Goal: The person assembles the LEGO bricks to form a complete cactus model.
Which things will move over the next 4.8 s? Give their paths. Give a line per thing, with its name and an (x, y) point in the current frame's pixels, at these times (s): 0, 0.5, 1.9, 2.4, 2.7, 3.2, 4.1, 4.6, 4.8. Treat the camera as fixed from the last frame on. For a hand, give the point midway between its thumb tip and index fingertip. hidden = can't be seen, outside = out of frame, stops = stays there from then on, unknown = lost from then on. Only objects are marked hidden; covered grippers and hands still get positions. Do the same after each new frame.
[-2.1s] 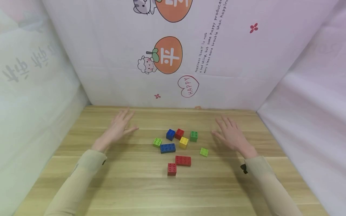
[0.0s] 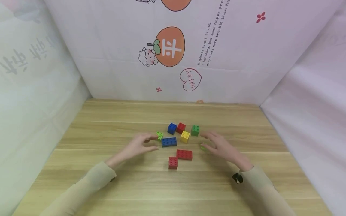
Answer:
left hand: (163, 143) (168, 151) (176, 161) (177, 161) (177, 161) (177, 160) stops
right hand: (205, 140) (200, 147) (190, 154) (189, 154) (189, 154) (190, 153) (191, 152) (188, 154) (187, 154)

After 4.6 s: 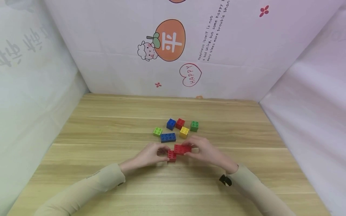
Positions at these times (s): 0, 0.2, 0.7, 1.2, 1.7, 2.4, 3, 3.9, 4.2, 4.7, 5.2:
long red brick: (183, 149) (181, 149) (178, 152) stops
right hand: (188, 150) (186, 151) (184, 152) stops

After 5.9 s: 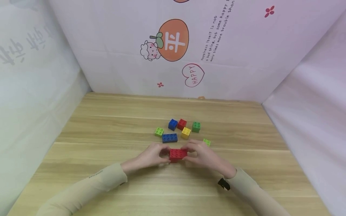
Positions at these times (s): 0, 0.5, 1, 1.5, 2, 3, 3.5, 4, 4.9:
lime green square brick: (159, 131) (159, 131) (159, 131) (159, 131) (160, 131) (159, 131) (159, 130) (162, 133) (173, 147)
left hand: (176, 157) (169, 142) (163, 130) (163, 131) (164, 132) (164, 131) (163, 131) (166, 134) (177, 147)

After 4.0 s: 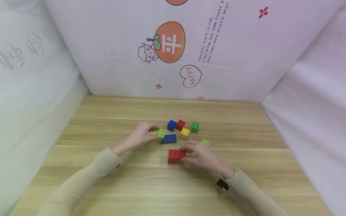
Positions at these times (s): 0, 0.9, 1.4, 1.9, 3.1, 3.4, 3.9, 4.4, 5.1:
lime green square brick: (161, 134) (171, 147) (171, 150) stops
left hand: (165, 134) (175, 147) (175, 150) (177, 152) stops

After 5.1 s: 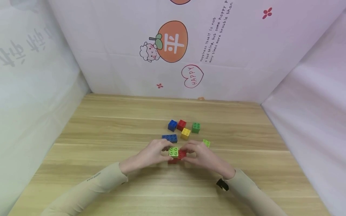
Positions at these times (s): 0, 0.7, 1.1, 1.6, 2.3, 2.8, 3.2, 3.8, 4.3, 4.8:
left hand: (179, 153) (175, 152) (170, 141) (169, 136) (173, 140) (173, 139) (171, 138) (169, 136) (170, 138) (171, 142)

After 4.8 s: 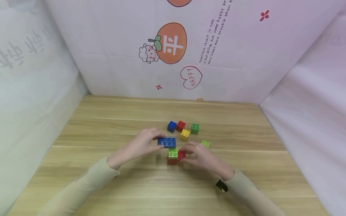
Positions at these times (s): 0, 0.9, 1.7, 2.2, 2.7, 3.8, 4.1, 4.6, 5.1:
long blue brick: (167, 143) (168, 148) (169, 150) (168, 150) hidden (169, 150) stops
left hand: (170, 142) (171, 149) stops

